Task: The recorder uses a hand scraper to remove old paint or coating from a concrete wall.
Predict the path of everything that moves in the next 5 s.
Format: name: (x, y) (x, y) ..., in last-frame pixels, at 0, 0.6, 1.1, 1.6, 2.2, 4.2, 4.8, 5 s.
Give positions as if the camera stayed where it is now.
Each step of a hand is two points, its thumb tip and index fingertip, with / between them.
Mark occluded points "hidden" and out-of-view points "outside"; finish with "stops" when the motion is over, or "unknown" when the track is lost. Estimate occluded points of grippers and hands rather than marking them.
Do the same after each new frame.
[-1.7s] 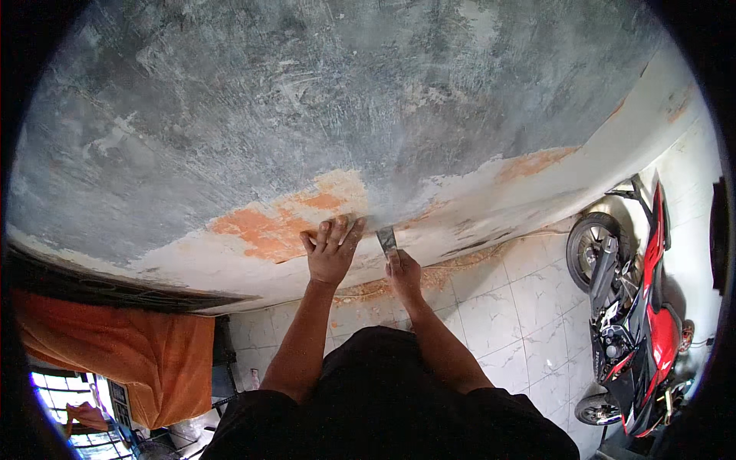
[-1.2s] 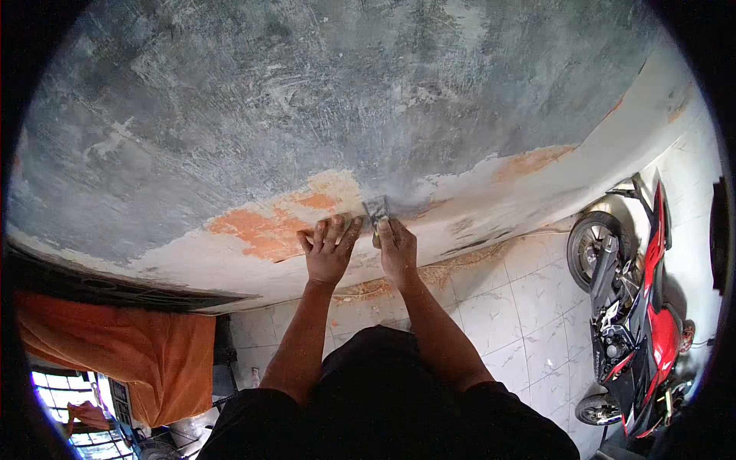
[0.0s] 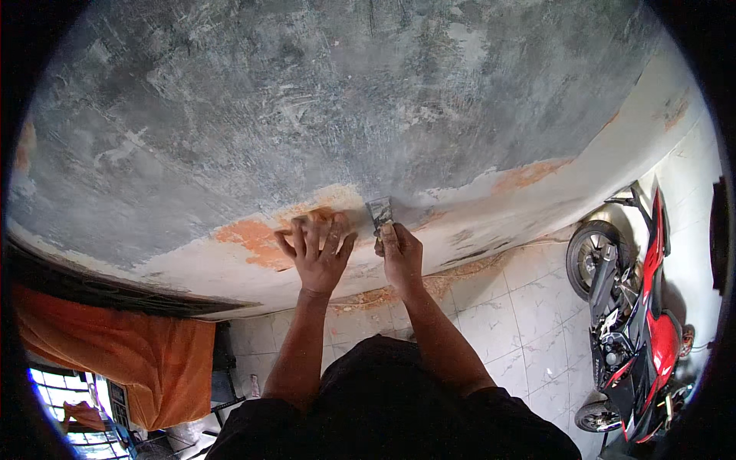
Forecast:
metal hand scraper: (382, 223) (389, 248) (381, 231) (387, 235) (382, 231) (389, 236) (398, 243) (393, 221)
right hand: (388, 230)/(382, 245) (391, 248)/(389, 261) (387, 240)/(380, 253) (390, 242)/(382, 253) (389, 240)/(383, 254) (391, 239)/(385, 252) (401, 245)/(395, 260) (398, 229)/(389, 243)

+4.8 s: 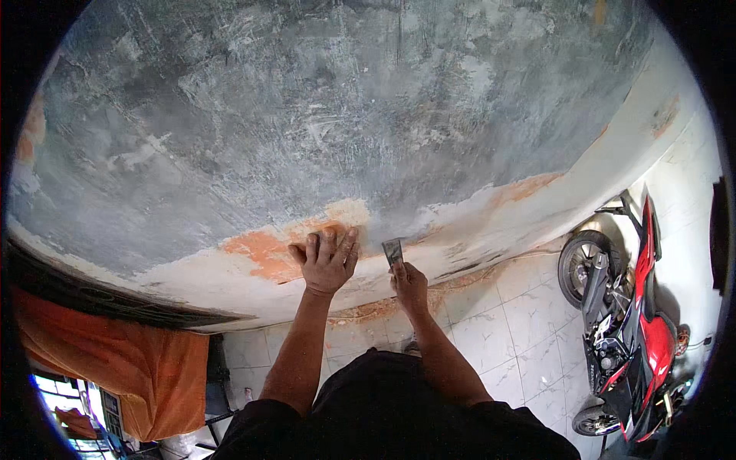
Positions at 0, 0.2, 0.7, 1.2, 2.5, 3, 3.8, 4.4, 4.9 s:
metal hand scraper: (394, 258) (390, 236) (394, 249) (397, 256) (386, 234) (394, 255) (398, 259) (395, 231) (414, 233)
right hand: (397, 259)/(392, 274) (395, 244)/(386, 258) (398, 255)/(389, 269) (399, 257)/(391, 269) (391, 242)/(382, 255) (395, 258)/(390, 270) (398, 261)/(392, 271) (401, 239)/(391, 253) (420, 239)/(410, 254)

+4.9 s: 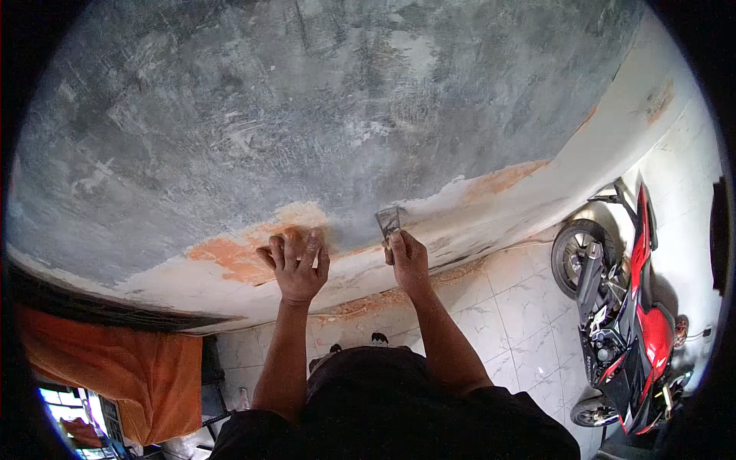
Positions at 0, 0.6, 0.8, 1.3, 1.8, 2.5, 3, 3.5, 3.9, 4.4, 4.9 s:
metal hand scraper: (391, 230) (396, 252) (394, 241) (396, 254) (396, 253) (398, 261) (395, 240) (400, 251) (398, 253) (392, 232) (398, 238)
left hand: (324, 249)/(317, 232) (353, 244)/(363, 228) stops
right hand: (397, 236)/(388, 251) (399, 254)/(395, 269) (399, 245)/(392, 260) (398, 253)/(394, 268) (400, 261)/(396, 274) (399, 261)/(395, 274) (401, 247)/(393, 261) (397, 256)/(396, 265) (398, 253)/(393, 267) (397, 240)/(391, 252) (404, 241)/(396, 258)

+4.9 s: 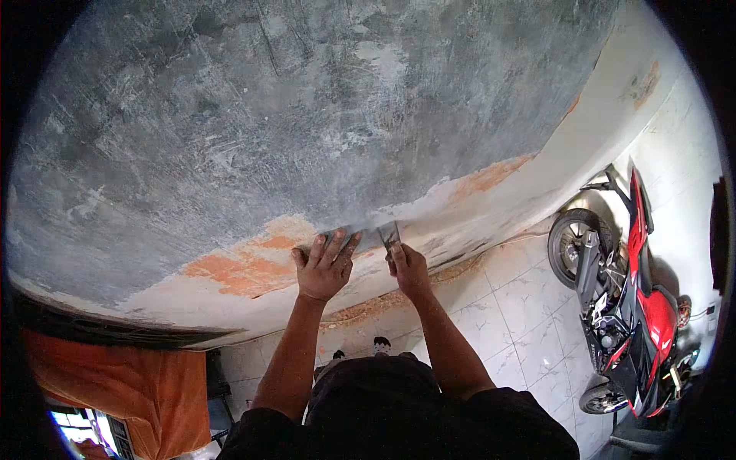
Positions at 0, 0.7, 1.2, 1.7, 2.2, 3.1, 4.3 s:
metal hand scraper: (391, 242) (390, 220) (396, 240) (396, 245) (393, 232) (386, 221) (382, 227)
right hand: (396, 245)/(391, 261) (395, 227)/(388, 248) (402, 240)/(395, 259) (401, 245)/(395, 265) (398, 234)/(391, 254) (392, 230)/(387, 251) (387, 230)/(383, 248)

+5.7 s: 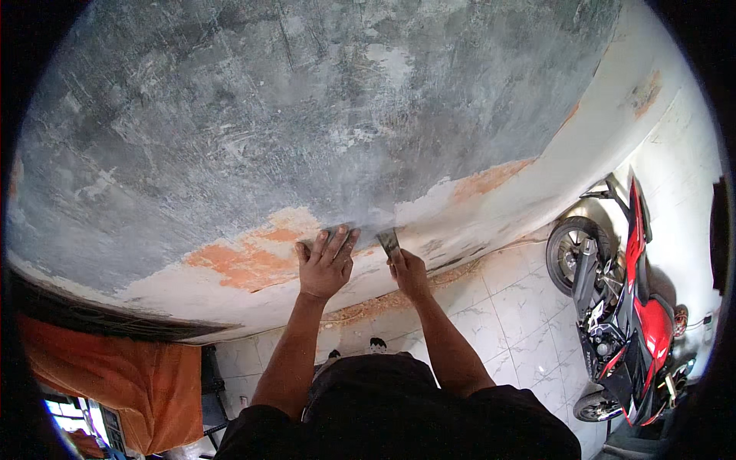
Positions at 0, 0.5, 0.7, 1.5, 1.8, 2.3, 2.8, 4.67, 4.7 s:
metal hand scraper: (391, 247) (397, 260) (388, 232) (390, 236) (392, 240) (393, 243) (395, 258) stops

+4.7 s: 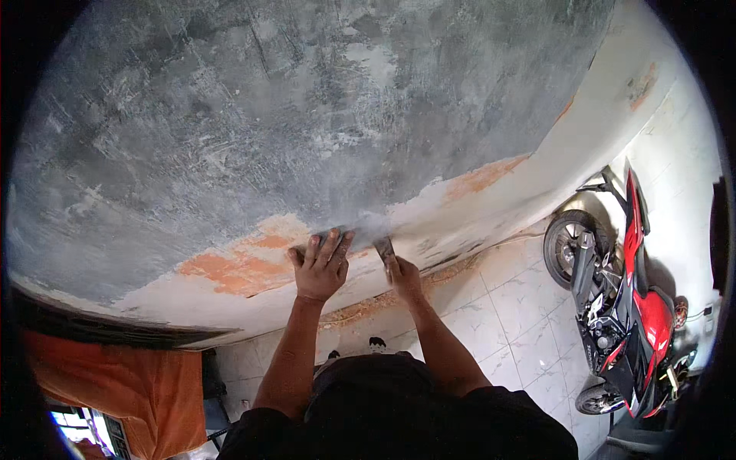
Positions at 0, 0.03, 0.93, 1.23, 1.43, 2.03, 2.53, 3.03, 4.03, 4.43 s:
metal hand scraper: (388, 255) (386, 258) (387, 240) (388, 247) (382, 226) (390, 243) (390, 249) (395, 242) (387, 226) (387, 224)
left hand: (339, 255)/(350, 237) (338, 255)/(349, 237) (339, 255)/(346, 238) (339, 256)/(349, 238) (337, 257)/(346, 239) (340, 256)/(347, 238) (343, 254)/(348, 230) (357, 240)/(373, 218) unknown
right hand: (390, 256)/(386, 271) (389, 256)/(385, 271) (390, 241)/(385, 260) (392, 248)/(389, 265) (388, 230)/(386, 250) (395, 243)/(390, 262) (394, 245)/(389, 263) (397, 242)/(392, 259) (394, 230)/(392, 248) (391, 229)/(386, 248)

